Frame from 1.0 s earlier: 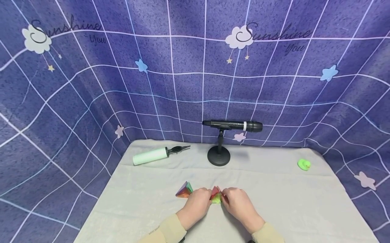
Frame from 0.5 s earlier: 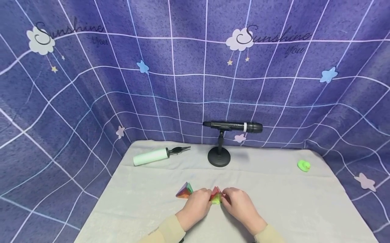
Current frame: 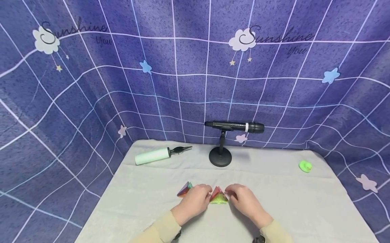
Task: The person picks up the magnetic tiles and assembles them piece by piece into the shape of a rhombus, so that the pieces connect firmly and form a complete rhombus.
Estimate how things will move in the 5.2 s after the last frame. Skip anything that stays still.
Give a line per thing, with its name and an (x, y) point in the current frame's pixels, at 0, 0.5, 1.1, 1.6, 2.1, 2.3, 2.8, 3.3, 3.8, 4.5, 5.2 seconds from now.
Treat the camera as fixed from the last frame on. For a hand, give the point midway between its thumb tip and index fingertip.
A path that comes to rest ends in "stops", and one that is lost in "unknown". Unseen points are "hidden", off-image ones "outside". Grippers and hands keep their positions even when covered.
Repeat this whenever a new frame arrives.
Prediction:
purple, green and orange magnetic tile pyramid: (186, 190) (190, 192) (188, 191) (189, 192) (191, 195) (191, 195) (193, 195) (196, 195) (199, 195) stops
left hand: (205, 195) (189, 176) (183, 183) (183, 186) (183, 191) (184, 192) (187, 193) (192, 193) (196, 192) stops
right hand: (224, 193) (218, 187) (214, 189) (219, 191) (223, 196) (224, 198) (220, 197) (216, 196) (214, 196) (211, 196) (209, 195)

